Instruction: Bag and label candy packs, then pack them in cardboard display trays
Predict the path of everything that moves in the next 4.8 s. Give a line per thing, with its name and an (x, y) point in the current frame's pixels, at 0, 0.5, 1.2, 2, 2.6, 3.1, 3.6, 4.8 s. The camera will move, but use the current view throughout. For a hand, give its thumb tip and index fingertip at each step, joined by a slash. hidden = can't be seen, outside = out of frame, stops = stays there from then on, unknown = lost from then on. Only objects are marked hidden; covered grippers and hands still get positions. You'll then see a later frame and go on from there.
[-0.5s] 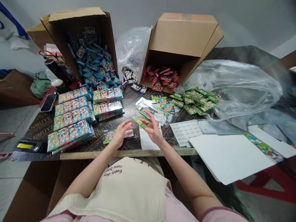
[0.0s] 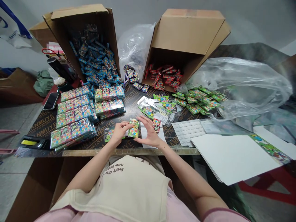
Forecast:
clear bag with green printed card: (118, 133) (120, 131) (132, 132) (133, 132) (133, 132) (134, 134) stops
green candy pack: (133, 128) (143, 125) hidden hidden hidden hidden hidden hidden
left hand: (133, 125)/(132, 127) (125, 138)/(124, 122) (127, 123)/(128, 121) (128, 121)/(126, 114) (128, 118)/(127, 115) (133, 121)/(131, 120) (134, 125)/(135, 126) (132, 126)/(133, 127)
right hand: (135, 140)/(137, 119) (142, 132)/(144, 119) (139, 115)/(141, 110) (138, 118)/(138, 114) (138, 117)/(138, 115) (138, 121)/(139, 121) (145, 119)/(143, 118) (133, 121)/(137, 122)

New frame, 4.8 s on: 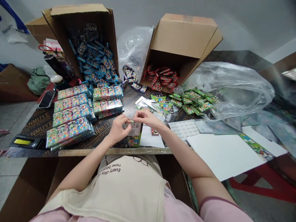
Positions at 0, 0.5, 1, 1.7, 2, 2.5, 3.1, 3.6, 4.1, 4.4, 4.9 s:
clear bag with green printed card: (134, 133) (133, 132) (118, 130) (125, 128) (126, 133) stops
left hand: (130, 125)/(131, 126) (130, 123)/(134, 120) (120, 142)/(130, 130) (124, 119)/(127, 113) (127, 122)/(129, 119) (126, 122)/(126, 122) (126, 122)/(126, 122) stops
right hand: (132, 119)/(136, 121) (138, 115)/(137, 112) (140, 122)/(142, 122) (141, 122)/(141, 124) (142, 122)/(141, 124) (142, 124)/(140, 127) (141, 124)/(141, 124) (140, 123)/(141, 124) (141, 124)/(139, 126) (142, 125)/(140, 128) (136, 112)/(139, 114)

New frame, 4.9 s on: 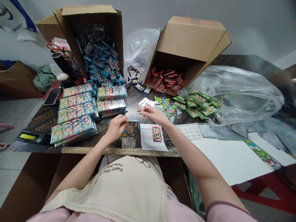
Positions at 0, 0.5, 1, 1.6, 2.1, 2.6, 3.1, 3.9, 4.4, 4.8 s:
clear bag with green printed card: (130, 134) (128, 134) (129, 134) (111, 103) stops
clear bag with green printed card: hidden hidden hidden (151, 112) (138, 113) (133, 132) (130, 132) (134, 120) (135, 128) (135, 134)
left hand: (128, 122)/(130, 124) (128, 125)/(127, 125) (131, 128)/(129, 125) (121, 107)/(123, 100) (128, 109)/(146, 113) (136, 130)/(142, 126) (132, 125)/(134, 126) (132, 130)/(132, 126) (128, 115)/(135, 118) (134, 124)/(133, 123)
right hand: (140, 113)/(143, 115) (128, 122)/(132, 121) (134, 115)/(132, 112) (157, 109)/(160, 108) (144, 110)/(149, 111) (137, 121)/(142, 118) (137, 122)/(137, 113) (134, 131)/(133, 123) (147, 113)/(140, 116) (141, 120)/(140, 119)

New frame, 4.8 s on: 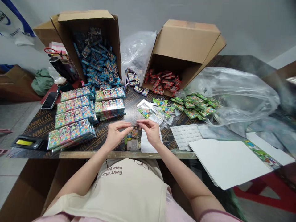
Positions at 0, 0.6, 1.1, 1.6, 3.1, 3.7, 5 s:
clear bag with green printed card: (133, 138) (134, 139) (130, 134) (131, 136) (120, 133) (118, 134) (117, 135)
blue candy pack: hidden hidden hidden hidden hidden (140, 101) (133, 131)
blue candy pack: hidden hidden hidden hidden hidden (142, 97) (138, 102)
left hand: (131, 127)/(131, 126) (131, 131)/(131, 132) (122, 123)/(123, 123) (128, 141)/(129, 122) (129, 139)/(128, 123) (130, 139)/(128, 125) (132, 130)/(130, 128)
right hand: (139, 124)/(138, 122) (139, 128)/(138, 128) (142, 134)/(140, 121) (137, 132)/(138, 128) (125, 89)/(119, 87) (142, 100)/(144, 101) (132, 139)/(129, 120)

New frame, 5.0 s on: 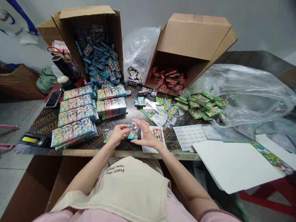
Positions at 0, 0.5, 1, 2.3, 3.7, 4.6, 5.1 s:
blue candy pack: (134, 131) (141, 127) (139, 131) hidden hidden hidden hidden
purple candy pack: hidden hidden hidden (139, 90) (136, 128) hidden hidden
red candy pack: hidden hidden hidden hidden hidden (161, 87) (159, 98)
left hand: (134, 130)/(131, 128) (127, 139)/(129, 122) (127, 140)/(128, 118) (132, 131)/(129, 120) (127, 138)/(125, 117) (129, 139)/(129, 125) (129, 139)/(130, 126)
right hand: (133, 139)/(131, 120) (140, 133)/(141, 119) (138, 140)/(137, 121) (141, 94)/(140, 92) (137, 135)/(140, 118) (162, 91)/(163, 85) (161, 103)/(159, 99)

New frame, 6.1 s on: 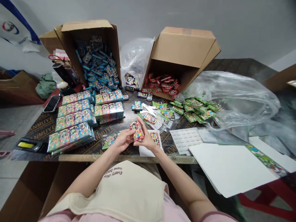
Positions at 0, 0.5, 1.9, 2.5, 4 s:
clear bag with green printed card: (114, 139) (117, 137) (118, 136) (116, 139) (123, 133)
green candy pack: hidden hidden hidden (178, 106) (131, 122)
left hand: (135, 128)/(138, 131) (131, 142)/(128, 128) (124, 141)/(122, 122) (123, 143)/(123, 129) (125, 129)/(122, 119)
right hand: (135, 145)/(138, 118) (139, 138)/(139, 124) (161, 115)/(162, 110) (179, 107)/(180, 105) (134, 126)/(141, 110)

